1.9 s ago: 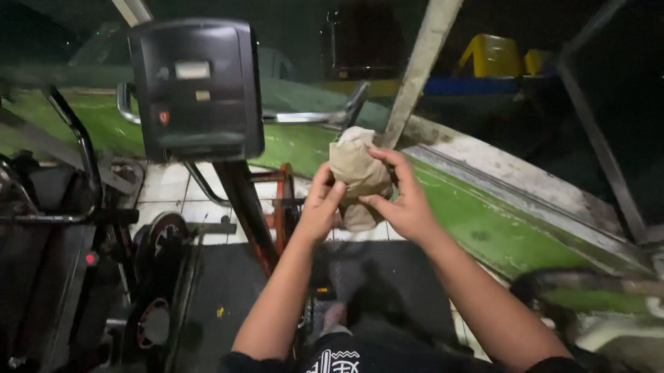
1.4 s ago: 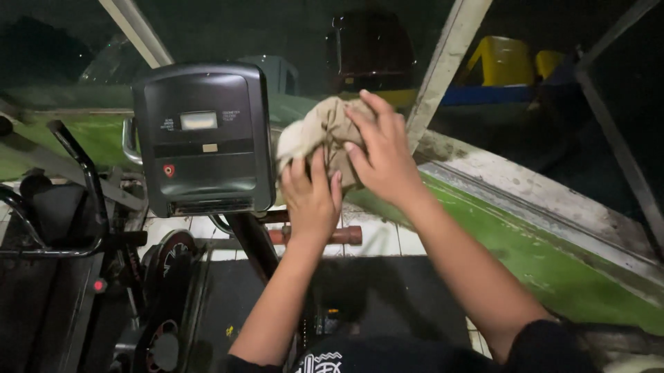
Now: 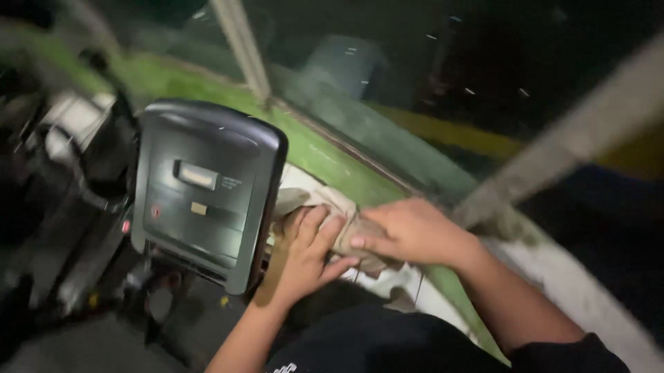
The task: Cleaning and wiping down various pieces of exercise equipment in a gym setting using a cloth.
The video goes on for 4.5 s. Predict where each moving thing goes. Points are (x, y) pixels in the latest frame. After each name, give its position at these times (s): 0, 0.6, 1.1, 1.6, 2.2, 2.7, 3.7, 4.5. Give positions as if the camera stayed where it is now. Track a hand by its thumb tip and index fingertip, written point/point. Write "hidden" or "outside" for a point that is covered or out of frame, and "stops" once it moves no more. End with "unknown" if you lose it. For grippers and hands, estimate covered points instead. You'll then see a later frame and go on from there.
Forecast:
beige cleaning cloth: (334, 223) (349, 226) (347, 233) (345, 218) (336, 216) (341, 212) (331, 232) (346, 231)
left hand: (354, 259)/(340, 216) (370, 241)/(341, 208) (367, 236)/(334, 211) (361, 223)/(328, 204) (373, 222)/(343, 212) (387, 218)/(341, 227) (386, 237)/(357, 221) (387, 224)/(383, 215)
right hand: (354, 243)/(370, 227) (373, 249)/(355, 210) (371, 247)/(352, 220) (378, 238)/(352, 194) (390, 220)/(363, 193) (396, 210)/(373, 188) (379, 230)/(341, 182) (389, 219)/(375, 194)

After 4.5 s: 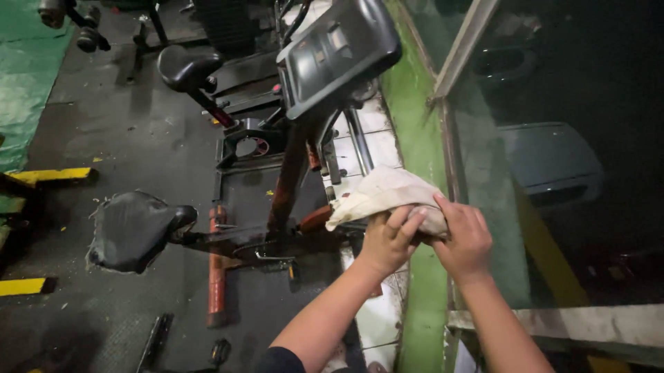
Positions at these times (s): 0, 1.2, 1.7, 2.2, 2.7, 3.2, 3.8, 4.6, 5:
beige cleaning cloth: (389, 199) (415, 208) (421, 208) (420, 203) (424, 203) stops
left hand: (418, 233)/(424, 214) (446, 230)/(459, 196) (450, 226)/(454, 197) (450, 225)/(456, 196) (450, 225)/(459, 198) (450, 228)/(461, 202) (460, 238)/(474, 208) (462, 247)/(472, 208) (470, 255)/(485, 216)
right hand: (424, 228)/(436, 194) (455, 231)/(464, 200) (461, 229)/(468, 200) (455, 226)/(466, 199) (452, 223)/(468, 199) (449, 224)/(468, 201) (446, 220)/(465, 202) (442, 223)/(461, 201) (465, 213)/(449, 198)

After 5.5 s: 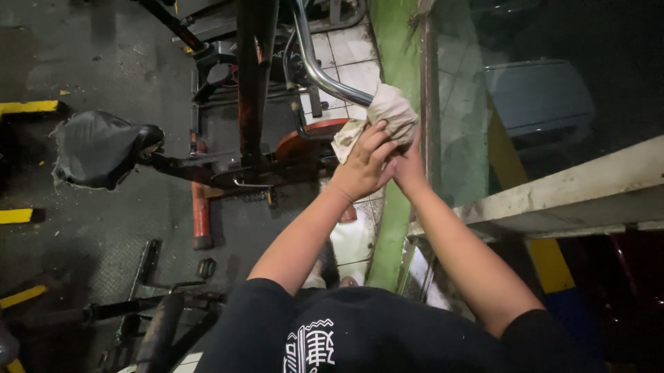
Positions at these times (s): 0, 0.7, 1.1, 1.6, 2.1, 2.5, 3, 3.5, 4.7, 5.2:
beige cleaning cloth: (386, 119) (396, 131) (344, 121) (331, 132) (324, 128) (316, 130) (307, 125) (309, 119) (213, 75) (243, 16)
left hand: (395, 159)/(394, 142) (368, 164)/(362, 143) (345, 157)/(326, 135) (338, 145)/(336, 119) (322, 137)/(322, 114) (310, 136)/(311, 115) (299, 137)/(307, 114) (298, 130)/(304, 112) (196, 78)/(206, 65) (227, 53)/(226, 6)
right hand: (387, 147)/(416, 120) (405, 161)/(423, 152) (370, 144)/(357, 127) (344, 135)/(340, 115) (332, 122)/(330, 112) (316, 119)/(319, 115) (313, 118)/(314, 113) (316, 119)/(314, 111) (227, 113)/(230, 86) (237, 33)/outside

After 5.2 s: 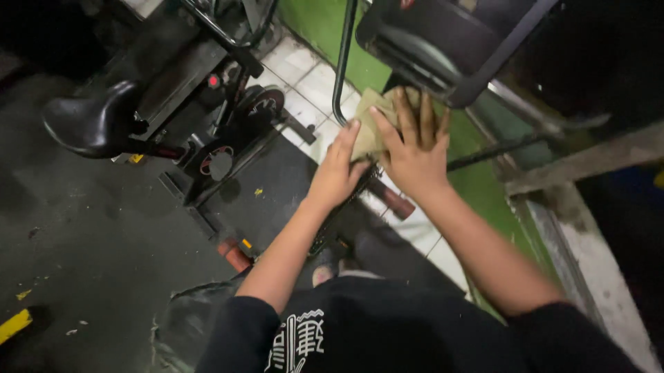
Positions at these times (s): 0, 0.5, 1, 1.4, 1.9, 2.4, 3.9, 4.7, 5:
beige cleaning cloth: (386, 122) (380, 123) (377, 132) (369, 149) (362, 158) (277, 240) (212, 296) (411, 115) (381, 152)
left hand: (365, 166)/(356, 122) (361, 165)/(352, 127) (364, 170)/(350, 137) (351, 186)/(347, 156) (340, 191)/(343, 167) (263, 251)/(261, 232) (188, 294)/(206, 281) (372, 162)/(383, 121) (355, 180)/(365, 165)
right hand: (382, 143)/(372, 111) (383, 139)/(366, 112) (381, 144)/(356, 117) (375, 160)/(348, 140) (366, 169)/(342, 150) (296, 235)/(287, 215) (223, 306)/(217, 282) (400, 138)/(396, 111) (383, 163)/(375, 146)

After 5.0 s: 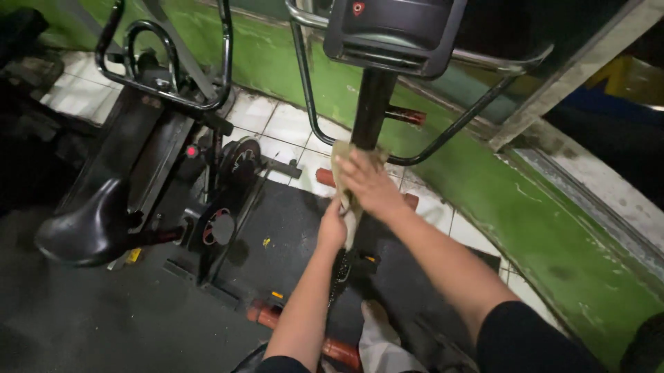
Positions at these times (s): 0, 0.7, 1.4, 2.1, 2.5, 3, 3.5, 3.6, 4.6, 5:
beige cleaning cloth: (351, 178) outside outside (378, 125) (274, 315) (276, 368) outside outside (300, 363) (309, 337)
left hand: (340, 213)/(342, 195) outside (405, 38)/outside (367, 172)/(372, 140) (283, 330)/(284, 304) outside/(287, 372) outside outside outside/(310, 348) outside/(320, 357)
right hand: (355, 188)/(342, 176) outside (424, 10)/outside (389, 148)/(391, 130) (300, 300)/(304, 292) outside/(283, 353) outside outside (327, 366)/(308, 341) (329, 367)/(324, 333)

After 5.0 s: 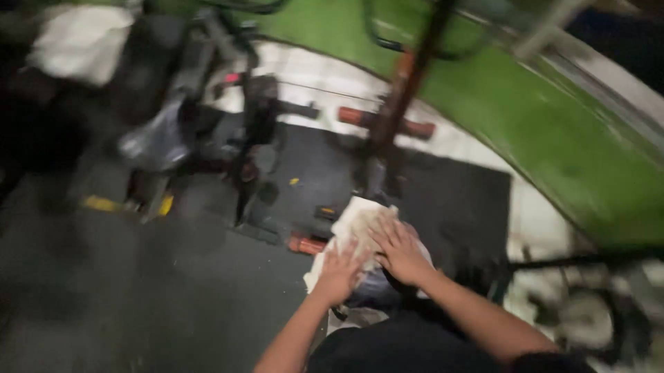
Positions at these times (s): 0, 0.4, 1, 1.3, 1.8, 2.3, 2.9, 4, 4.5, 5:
beige cleaning cloth: (358, 236) (367, 234) (377, 224) (380, 227) (382, 222) (409, 212) (413, 240) (573, 351) (573, 336) (579, 324)
left hand: (359, 279)/(371, 252) (371, 273)/(378, 244) (374, 265)/(379, 236) (370, 269)/(377, 238) (370, 267)/(379, 232) (378, 245)/(400, 226) (380, 264)/(407, 253) outside/(570, 349) (548, 361)/(581, 339) (555, 349)/(587, 323)
right hand: (379, 261)/(372, 231) (384, 255)/(380, 225) (390, 251)/(388, 223) (393, 255)/(390, 225) (398, 246)/(394, 217) (410, 245)/(416, 223) (415, 279)/(418, 255) outside/(588, 351) (564, 359)/(593, 342) (574, 346)/(599, 325)

